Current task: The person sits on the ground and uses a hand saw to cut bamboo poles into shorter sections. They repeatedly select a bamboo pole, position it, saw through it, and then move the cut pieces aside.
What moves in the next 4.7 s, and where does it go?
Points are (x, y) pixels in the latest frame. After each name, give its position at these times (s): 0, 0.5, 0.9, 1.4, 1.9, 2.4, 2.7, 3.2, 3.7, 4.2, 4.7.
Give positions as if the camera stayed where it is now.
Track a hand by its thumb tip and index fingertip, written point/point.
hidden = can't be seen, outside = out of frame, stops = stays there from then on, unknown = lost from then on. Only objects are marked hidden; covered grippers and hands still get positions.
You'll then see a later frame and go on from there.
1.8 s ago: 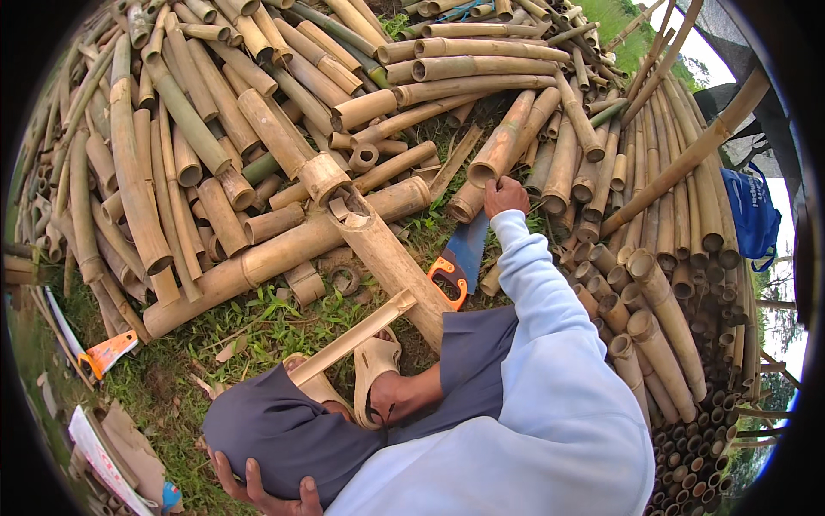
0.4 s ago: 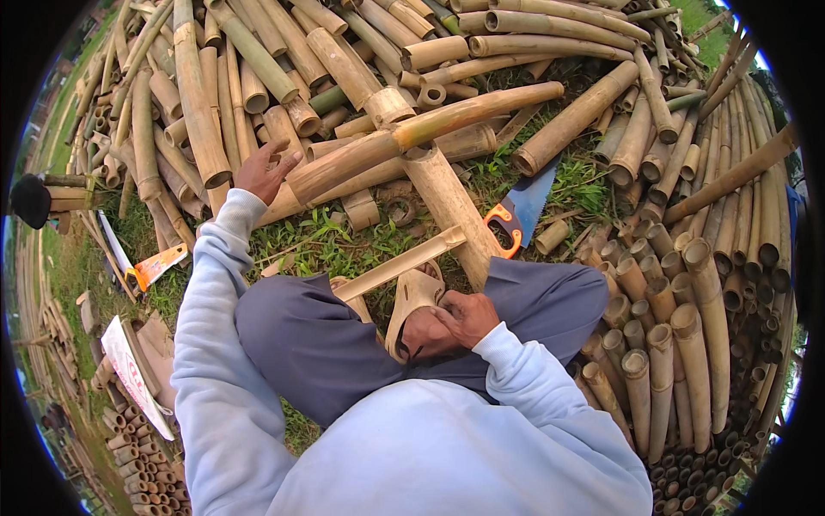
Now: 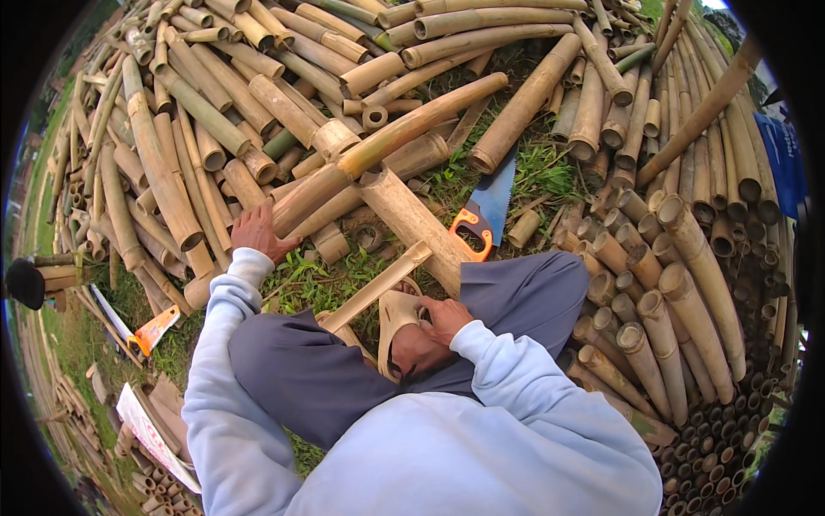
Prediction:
thick bamboo pole: (380, 144) (358, 160) (335, 192) (356, 169) (363, 160) (256, 98) (206, 243) (274, 267) (268, 259) (276, 253) (280, 248)
thin split bamboo strip: (348, 311) (348, 311) (348, 311) (348, 311) (348, 311) (348, 311) (290, 364) (285, 371) (236, 323) (216, 304) (215, 295)
left hand: (293, 238)/(266, 199) (274, 247)/(255, 218) (267, 294)/(247, 270) (279, 301)/(255, 274) (295, 296)/(264, 273) (322, 302)/(301, 280) (335, 331)/(320, 315) (326, 336)/(321, 329) (261, 312)/(248, 302) (237, 293)/(228, 279) (249, 287)/(232, 273)
right hand: (421, 322)/(418, 306) (424, 314)/(426, 305) (410, 281)/(409, 268) (345, 194)/(358, 208) (318, 195)/(348, 193) (270, 140)/(277, 104) (306, 221)/(272, 188) (326, 241)/(293, 225) (344, 245)/(326, 225) (327, 221)/(305, 206) (315, 216)/(296, 201)

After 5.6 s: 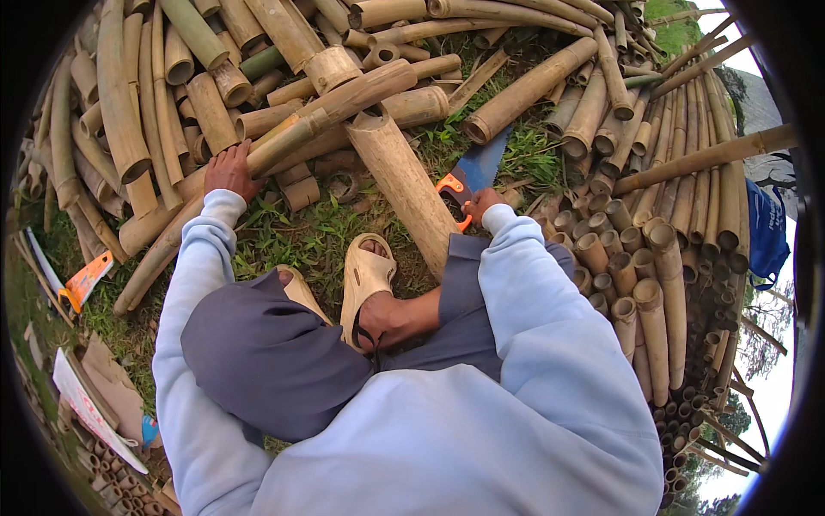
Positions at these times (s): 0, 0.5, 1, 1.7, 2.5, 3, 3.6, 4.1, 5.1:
thin split bamboo strip: (217, 196) (249, 168) (252, 163) (206, 206) (200, 205) (202, 202) (198, 203) stops
orange-handled hand saw: (473, 175) (476, 173) (530, 155) (408, 164) (338, 130) (327, 117) (342, 141) stops
right hand: (462, 208)/(473, 206) (448, 218)/(445, 210) (529, 196)/(527, 179) (459, 239)/(468, 230) (363, 208)/(368, 205) (356, 197)/(360, 198) (373, 226)/(379, 224) (372, 220)/(376, 219) (368, 219)/(373, 220)

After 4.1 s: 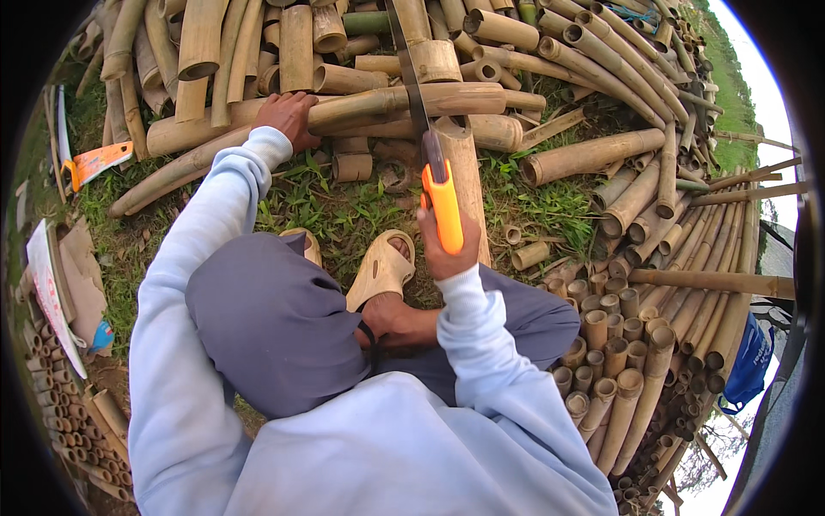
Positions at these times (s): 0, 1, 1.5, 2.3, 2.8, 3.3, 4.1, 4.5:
orange-handled hand saw: (425, 132) (423, 131) (425, 135) (440, 225) (441, 238) (440, 243) (427, 166) (426, 119)
right hand: (421, 223)/(424, 223) (418, 221)/(421, 223) (423, 231)/(425, 226) (441, 309)/(444, 289) (443, 316)/(447, 298) (442, 322)/(446, 303) (430, 262)/(434, 252) (421, 198)/(426, 205)

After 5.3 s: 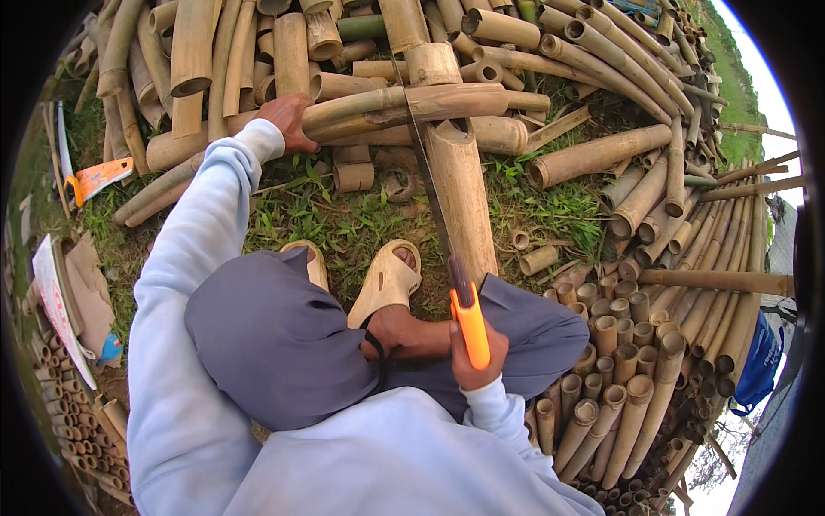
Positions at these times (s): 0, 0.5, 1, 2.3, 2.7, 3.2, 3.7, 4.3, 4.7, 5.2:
thin split bamboo strip: (245, 139) (255, 136) (254, 132) (261, 126) (262, 126) (260, 128) (259, 129) (249, 137) (235, 139) (231, 141)
orange-handled hand saw: (446, 239) (422, 134) (433, 154) (428, 159) (434, 153) (435, 158) (435, 174) (431, 174) (428, 173) (420, 174)
left hand: (312, 145)/(307, 108) (330, 141)/(334, 99) (332, 140)/(331, 101) (333, 135)/(333, 95) (334, 133)/(336, 94) (338, 133)/(338, 95) (333, 134)/(334, 94) (336, 140)/(335, 98) (333, 149)/(335, 99) (322, 154)/(329, 95)
right hand: (449, 316)/(454, 298) (413, 215)/(421, 212) (436, 249)/(440, 248) (424, 259)/(431, 254) (433, 255)/(441, 254) (436, 247)/(440, 245) (435, 256)/(438, 248) (422, 261)/(430, 254) (414, 259)/(437, 257) (408, 257)/(427, 258)

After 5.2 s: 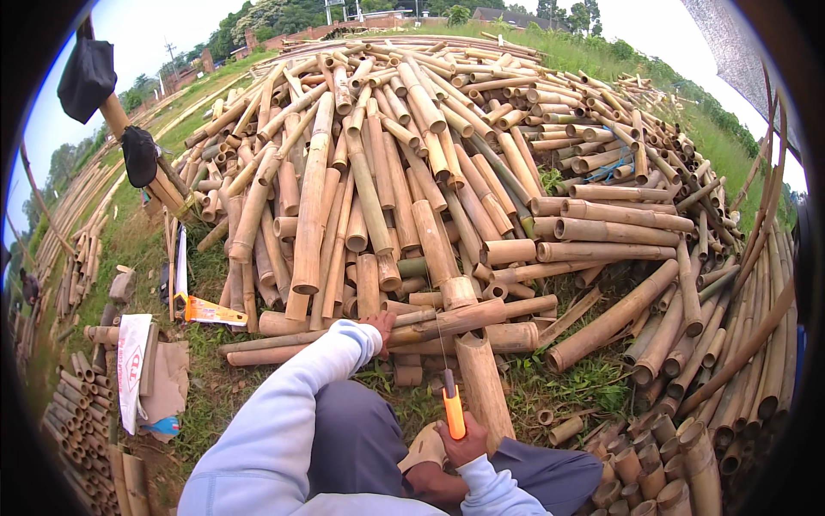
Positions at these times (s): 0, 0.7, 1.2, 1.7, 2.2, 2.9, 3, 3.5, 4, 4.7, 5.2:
thin split bamboo strip: (322, 335) (328, 334) (327, 334) (335, 332) (342, 328) (335, 336) (335, 335) (329, 368) (354, 394) stops
orange-handled hand saw: (446, 368) (447, 368) (449, 368) (449, 368) (455, 374) (447, 358) (446, 361) (448, 353) (446, 353) (453, 383) (457, 398)
left hand: (385, 358)/(392, 317) (389, 356)/(390, 316) (387, 355)/(392, 314) (385, 348)/(390, 319) (389, 347)/(393, 315) (392, 358)/(397, 325) (393, 358)/(395, 325) (389, 393)/(383, 370) (402, 339)/(402, 323) stops
right hand: (437, 424)/(452, 425) (438, 425)/(450, 417) (439, 423)/(451, 424) (446, 431)/(455, 427) (456, 434)/(463, 434) (448, 413)/(454, 411) (447, 415)/(453, 416) (446, 406)/(453, 403) (444, 404)/(451, 401) (453, 437)/(460, 431) (454, 449)/(462, 440)

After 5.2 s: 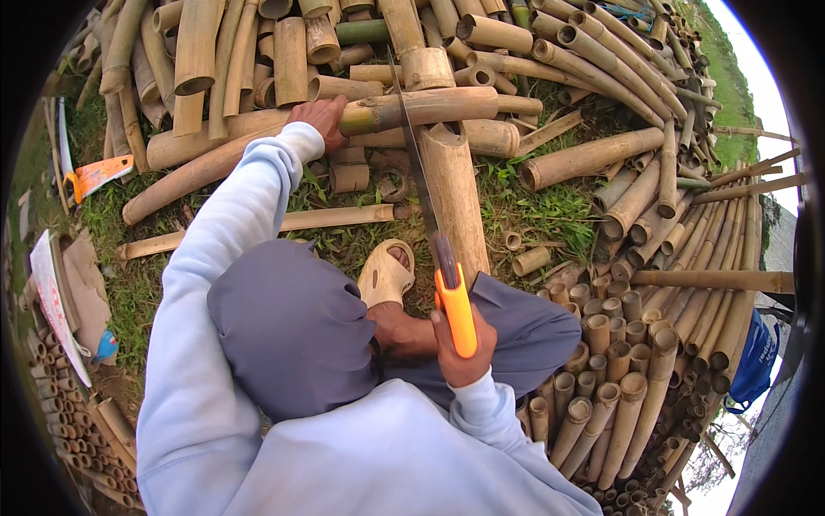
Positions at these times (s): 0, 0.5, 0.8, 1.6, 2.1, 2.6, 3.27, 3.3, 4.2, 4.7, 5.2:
orange-handled hand saw: (433, 226) (442, 263) (423, 173) (422, 167) (542, 200) (469, 217) (456, 202) (455, 202) (445, 190) (439, 196) (431, 155)
left hand: (341, 135)/(335, 112) (343, 133)/(337, 110) (348, 135)/(340, 110) (348, 138)/(339, 113) (347, 144)/(339, 114) (343, 137)/(346, 106) (348, 145)/(344, 109) (350, 145)/(345, 110) (349, 136)/(351, 103) stops
right hand: (433, 303)/(442, 289) (444, 343)/(451, 327) (425, 262)/(431, 260) (423, 243)/(428, 239) (521, 306)/(532, 290) (469, 321)/(481, 309) (458, 294)/(468, 279) (459, 293)/(468, 278) (457, 278)/(463, 265) (447, 285)/(451, 264) (440, 246)/(444, 241)

